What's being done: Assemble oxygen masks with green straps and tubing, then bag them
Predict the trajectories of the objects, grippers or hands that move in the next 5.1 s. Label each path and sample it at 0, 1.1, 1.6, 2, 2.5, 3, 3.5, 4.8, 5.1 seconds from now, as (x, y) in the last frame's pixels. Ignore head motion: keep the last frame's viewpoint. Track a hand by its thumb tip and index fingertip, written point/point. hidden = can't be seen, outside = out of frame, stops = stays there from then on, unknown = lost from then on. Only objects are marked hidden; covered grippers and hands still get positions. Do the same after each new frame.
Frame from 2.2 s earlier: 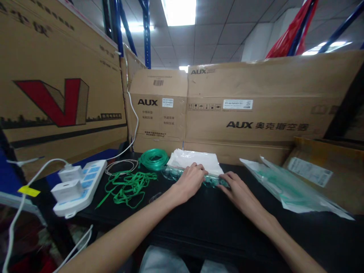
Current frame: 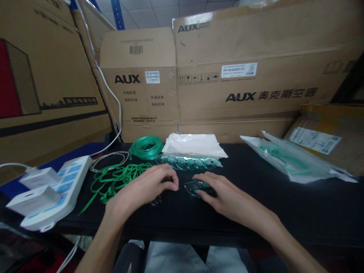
clear green oxygen mask: (197, 188) (201, 192) (198, 169) (200, 166) (202, 173) (203, 175) (207, 169) (210, 173) (213, 174)
small metal nose clip: hidden (191, 187) (187, 163) (193, 160) (195, 167) (199, 168) (201, 166) (206, 174) (211, 176)
left hand: (177, 185)/(178, 190) (191, 191)/(193, 185) (191, 167)/(187, 173) (195, 168)/(195, 169) (195, 168)/(196, 172) (198, 174)/(197, 175) (203, 169)/(202, 172) (202, 178)/(205, 177) (205, 180)/(209, 178)
right hand: (198, 193)/(191, 179) (200, 198)/(191, 184) (199, 177)/(198, 166) (203, 167)/(201, 153) (205, 174)/(203, 165) (203, 178)/(203, 168) (207, 173)/(209, 162) (211, 179)/(207, 180) (213, 183)/(214, 184)

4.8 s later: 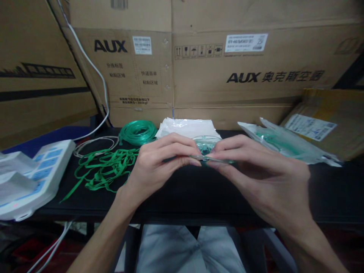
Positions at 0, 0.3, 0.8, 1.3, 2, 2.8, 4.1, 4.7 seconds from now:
clear green oxygen mask: (209, 155) (213, 157) (208, 156) (209, 157) (212, 155) (207, 160) (200, 159) (199, 155)
small metal nose clip: (205, 158) (210, 160) (206, 156) (207, 157) (204, 151) (206, 148) (199, 152) (200, 143)
left hand: (199, 162)/(203, 161) (203, 164)/(208, 162) (201, 163)/(205, 161) (202, 163)/(205, 162) (204, 159)/(201, 161) (198, 149)/(203, 145) (189, 149)/(189, 155) (191, 146)/(195, 140)
right hand: (210, 163)/(206, 163) (213, 167)/(214, 168) (209, 161)/(208, 160) (213, 163)/(210, 163) (215, 144)/(210, 137) (205, 172)/(212, 146) (209, 158)/(199, 154) (201, 158)/(199, 149)

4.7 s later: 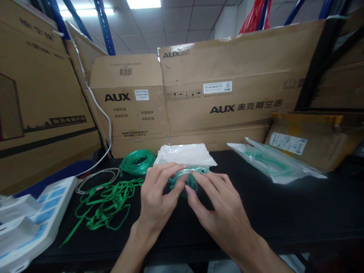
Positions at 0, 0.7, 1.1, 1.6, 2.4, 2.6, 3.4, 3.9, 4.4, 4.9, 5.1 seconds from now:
clear green oxygen mask: (189, 184) (188, 190) (190, 192) (190, 190) (194, 206) (194, 206) (195, 206) (195, 205) (209, 198) (211, 194) (209, 193)
green elastic strap: hidden hidden hidden hidden (119, 211) (117, 210) (118, 150) (156, 165) (180, 209) (198, 197) (196, 201)
left hand: (182, 176)/(184, 172) (189, 179)/(191, 177) (190, 181)/(192, 179) (190, 178)/(191, 179) (126, 205)/(118, 208) (120, 204)/(118, 207) (118, 151)/(116, 154) (150, 170)/(143, 180) (182, 214)/(180, 214) (201, 203)/(202, 198) (197, 198)/(197, 202)
right hand: (191, 186)/(188, 178) (197, 182)/(197, 197) (197, 182)/(199, 200) (195, 183)/(193, 193) (189, 206)/(182, 199) (191, 207)/(184, 199) (192, 207)/(184, 202) (197, 201)/(188, 200) (208, 200)/(200, 192) (215, 196)/(205, 188) (215, 193)/(207, 188)

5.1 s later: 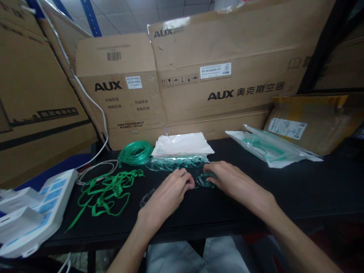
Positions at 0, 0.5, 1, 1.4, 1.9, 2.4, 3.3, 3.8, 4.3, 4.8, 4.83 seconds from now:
clear green oxygen mask: (205, 180) (209, 168) (204, 170) (202, 171) (198, 169) (196, 168) (196, 175) (190, 169) (186, 163) (190, 164) (192, 166)
green elastic strap: (192, 187) (175, 207) (176, 204) (178, 203) (178, 202) (178, 203) (172, 202) (177, 197) (178, 188) stops
left hand: (194, 185)/(193, 189) (194, 175)/(199, 173) (192, 170)/(195, 170) (190, 168)/(192, 169) (186, 169)/(187, 170) (189, 166)/(191, 158) (190, 165)/(195, 162) (192, 170)/(191, 163) (186, 167)/(185, 161) (191, 170)/(188, 161) (192, 171)/(189, 162)
right hand: (211, 179)/(204, 175) (205, 165)/(202, 162) (195, 167)/(197, 165) (193, 165)/(195, 165) (190, 169)/(194, 165) (188, 177)/(193, 162) (191, 164)/(190, 166) (198, 159)/(197, 162) (210, 149)/(209, 153) (192, 164)/(189, 149) (192, 165)/(188, 150)

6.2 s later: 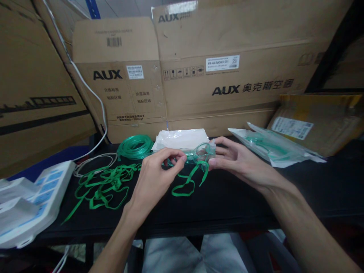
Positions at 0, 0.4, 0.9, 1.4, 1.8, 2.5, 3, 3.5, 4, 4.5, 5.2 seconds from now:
clear green oxygen mask: (202, 154) (202, 156) (201, 157) (199, 156) (198, 158) (196, 168) (194, 168) (188, 164) (182, 162) (192, 161) (200, 152)
green elastic strap: (188, 180) (187, 182) (185, 182) (186, 175) (184, 176) (182, 166) (182, 167) (180, 164) (177, 162) (178, 168) (197, 174)
left hand: (184, 158)/(185, 160) (184, 159)/(185, 160) (187, 158)/(188, 159) (185, 158)/(186, 159) (188, 155)/(190, 152) (199, 165)/(196, 156) (196, 168)/(196, 158) (189, 164)/(189, 157) (183, 162)/(182, 155) (185, 155)/(183, 154) (192, 158)/(194, 162)
right hand: (210, 164)/(208, 149) (208, 167)/(207, 151) (208, 168)/(206, 152) (203, 168)/(205, 152) (200, 172)/(203, 153) (197, 162)/(195, 160) (196, 163)/(195, 163) (208, 154)/(205, 157) (215, 149)/(212, 152) (204, 164)/(193, 153) (204, 154)/(203, 149)

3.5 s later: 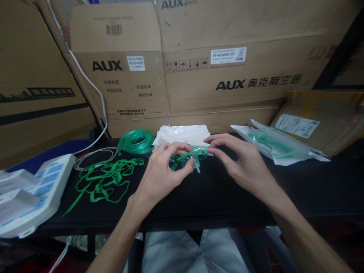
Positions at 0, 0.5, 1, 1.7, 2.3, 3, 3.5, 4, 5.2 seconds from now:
clear green oxygen mask: (191, 159) (184, 157) (195, 156) (203, 147) (210, 145) (213, 143) (214, 144) (215, 144) (234, 162)
green elastic strap: (182, 159) (179, 157) (180, 163) (200, 170) (205, 171) (217, 166) (218, 167) (219, 167) (224, 190)
coil of green tubing: hidden hidden hidden hidden hidden (140, 136) (141, 138) hidden (202, 186)
left hand: (191, 159)/(192, 152) (184, 157)/(184, 151) (187, 150)/(185, 149) (194, 153)/(196, 158) (197, 160)/(205, 160) (149, 140)/(143, 141) (147, 139)/(143, 142) unknown
right hand: (211, 150)/(208, 153) (219, 145)/(216, 147) (207, 159)/(195, 148) (208, 149)/(207, 144) (200, 147)/(203, 138) (205, 145)/(203, 136) (204, 147)/(203, 135) (205, 147)/(204, 136) (225, 176)/(222, 172)

